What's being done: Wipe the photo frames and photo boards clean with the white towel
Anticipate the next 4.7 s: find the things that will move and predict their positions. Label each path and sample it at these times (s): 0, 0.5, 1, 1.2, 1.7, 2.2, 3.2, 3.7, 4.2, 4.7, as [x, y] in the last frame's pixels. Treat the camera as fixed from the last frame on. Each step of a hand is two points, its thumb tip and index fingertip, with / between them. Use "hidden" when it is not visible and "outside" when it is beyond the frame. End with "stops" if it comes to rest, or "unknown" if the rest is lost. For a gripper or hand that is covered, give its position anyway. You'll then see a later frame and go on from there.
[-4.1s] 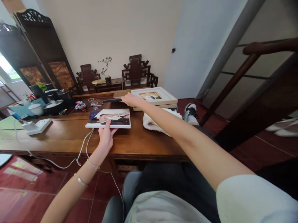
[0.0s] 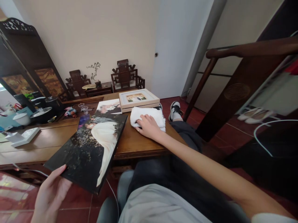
large black bridal photo board: [93, 147] [113, 142] [134, 136] [133, 131] stops
white towel: [148, 117] [170, 108] [171, 104] [165, 107] [146, 108] [148, 108] [145, 106] [157, 97] [150, 122] [148, 120]
right hand: [136, 126]/[137, 124] [173, 93]/[178, 98] [172, 105]/[179, 92] [169, 101]/[172, 93] [148, 103]/[147, 96] [150, 103]/[152, 90] [144, 109]/[144, 98] [164, 112]/[150, 107] [162, 130]/[148, 130] [159, 131]/[144, 130]

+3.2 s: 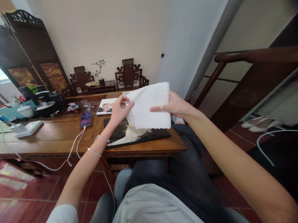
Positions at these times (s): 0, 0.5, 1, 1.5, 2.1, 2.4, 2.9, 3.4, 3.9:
white towel: [149, 106] [161, 98] [152, 122] [151, 121] [150, 113] [155, 127] [148, 114] [159, 138] [147, 112]
left hand: [133, 103]/[129, 103] [120, 127]/[113, 124] [116, 128]/[110, 122] [116, 128]/[114, 121] stops
right hand: [148, 108]/[148, 98] [167, 113]/[153, 108] [164, 131]/[150, 130] [161, 132]/[146, 130] [155, 120]/[145, 118] [167, 139]/[150, 138] [156, 123]/[145, 121] [178, 155]/[158, 155] [154, 120]/[144, 118]

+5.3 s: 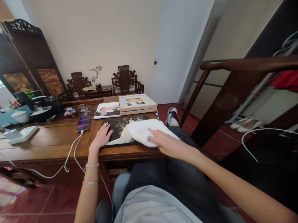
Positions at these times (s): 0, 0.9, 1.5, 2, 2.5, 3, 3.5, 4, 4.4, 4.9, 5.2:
white towel: [149, 131] [135, 126] [137, 140] [126, 117] [141, 130] [122, 130] [132, 125] [117, 117] [145, 119] [142, 121] [142, 115]
left hand: [111, 130]/[111, 125] [109, 130]/[110, 125] [109, 130]/[110, 125] [109, 130]/[110, 124] [109, 130]/[110, 125] [103, 122]/[107, 118] [110, 130]/[112, 126] stops
right hand: [161, 143]/[148, 145] [143, 135]/[131, 137] [149, 153]/[131, 154] [128, 126]/[120, 126] [153, 142]/[141, 142] [124, 142]/[113, 142] [136, 135]/[128, 134] [119, 123]/[111, 123] [151, 127]/[141, 127] [152, 129]/[142, 130] [148, 120]/[139, 120]

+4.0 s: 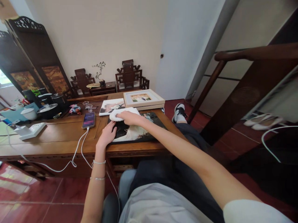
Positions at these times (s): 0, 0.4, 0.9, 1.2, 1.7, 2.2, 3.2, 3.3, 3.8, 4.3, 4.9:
white towel: [122, 114] [152, 115] [150, 117] [149, 111] [158, 131] [148, 110] [147, 111] [149, 116] [146, 124] [147, 121] [137, 114]
right hand: [125, 119]/[117, 120] [159, 124]/[148, 124] [161, 126]/[149, 127] [156, 117]/[146, 117] [175, 144]/[159, 145] [156, 116]/[146, 116] [152, 118]/[142, 118] [156, 124]/[145, 124] [158, 134]/[146, 136] [152, 131]/[141, 131] [143, 121]/[134, 122]

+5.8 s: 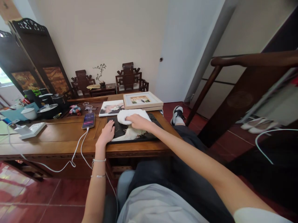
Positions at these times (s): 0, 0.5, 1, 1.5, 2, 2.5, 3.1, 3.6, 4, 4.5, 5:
white towel: [132, 116] [138, 134] [131, 121] [150, 127] [142, 122] [121, 114] [153, 126] [148, 113] [155, 129] [149, 114] [154, 127]
right hand: [134, 123]/[126, 123] [147, 145]/[134, 146] [133, 129]/[125, 131] [164, 137]/[156, 140] [149, 129]/[139, 130] [125, 117]/[119, 118] [165, 136]/[154, 138] [156, 119]/[147, 119] [173, 138]/[165, 142] [157, 122]/[147, 121] [169, 138]/[158, 140]

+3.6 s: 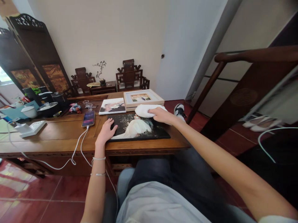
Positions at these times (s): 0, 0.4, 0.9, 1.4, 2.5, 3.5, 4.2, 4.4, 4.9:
white towel: [149, 111] [155, 127] [149, 112] [155, 125] [152, 120] [145, 120] [149, 136] [140, 123] [141, 121]
right hand: [156, 117]/[147, 117] [173, 137]/[165, 140] [157, 120]/[147, 120] [169, 137]/[158, 138] [165, 127]/[156, 129] [153, 128]/[143, 129] [157, 152]/[141, 151] [147, 133]/[136, 134] [144, 130]/[134, 131]

